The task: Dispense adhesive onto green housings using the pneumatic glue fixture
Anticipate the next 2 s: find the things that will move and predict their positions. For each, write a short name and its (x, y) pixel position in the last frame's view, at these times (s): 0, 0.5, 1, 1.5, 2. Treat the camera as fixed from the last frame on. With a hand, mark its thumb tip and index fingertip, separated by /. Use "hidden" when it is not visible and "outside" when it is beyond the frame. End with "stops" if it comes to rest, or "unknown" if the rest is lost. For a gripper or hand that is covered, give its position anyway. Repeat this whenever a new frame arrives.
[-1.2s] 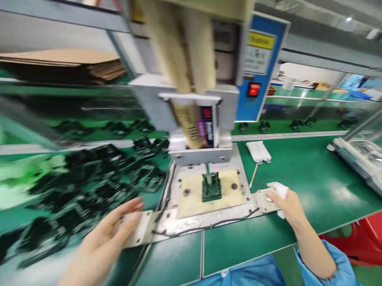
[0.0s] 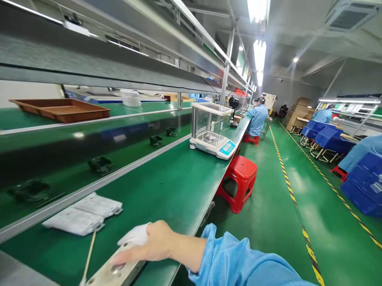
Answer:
white wiping cloth: (135, 236) (141, 241) (163, 227) (160, 227) hidden
right hand: (106, 278)/(136, 252) (112, 271)/(120, 254) (145, 246)/(154, 226) (145, 247)/(155, 226) unknown

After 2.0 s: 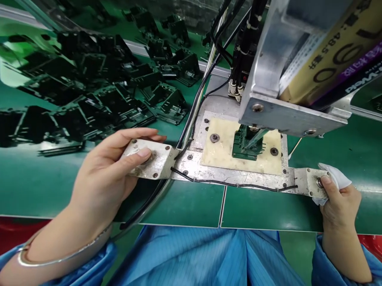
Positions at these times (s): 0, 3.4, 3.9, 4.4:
white wiping cloth: hidden (302, 177) (315, 177) (314, 173)
green plastic housing: hidden hidden (213, 163) (242, 139)

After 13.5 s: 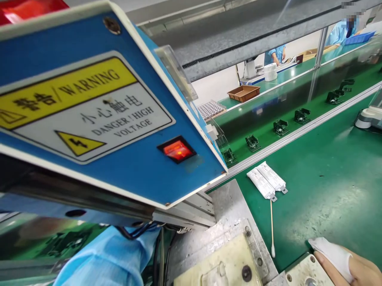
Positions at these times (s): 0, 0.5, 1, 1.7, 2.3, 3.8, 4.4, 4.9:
white wiping cloth: hidden (338, 248) (339, 244) (334, 253) (339, 257) hidden (340, 258) (342, 239)

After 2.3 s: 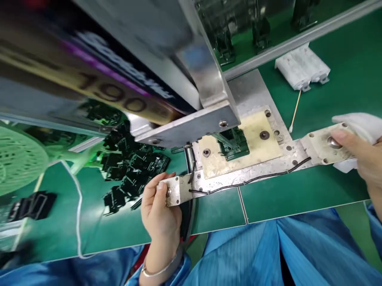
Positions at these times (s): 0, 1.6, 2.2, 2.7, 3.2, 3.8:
white wiping cloth: (360, 130) hidden (363, 129) (365, 124) (365, 125) (364, 129)
left hand: (165, 181)/(164, 176) (166, 183)/(163, 177) (166, 181)/(165, 174) (167, 181)/(169, 171) (165, 182)/(167, 172) (214, 172)/(192, 133)

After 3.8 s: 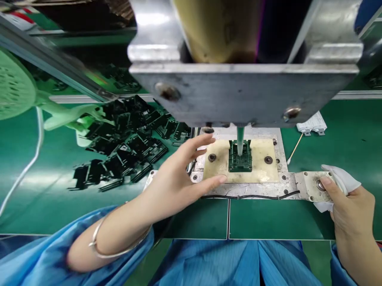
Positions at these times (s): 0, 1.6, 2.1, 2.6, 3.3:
white wiping cloth: (340, 181) hidden hidden (325, 180) (327, 178)
green plastic housing: hidden hidden hidden (181, 153) (240, 156)

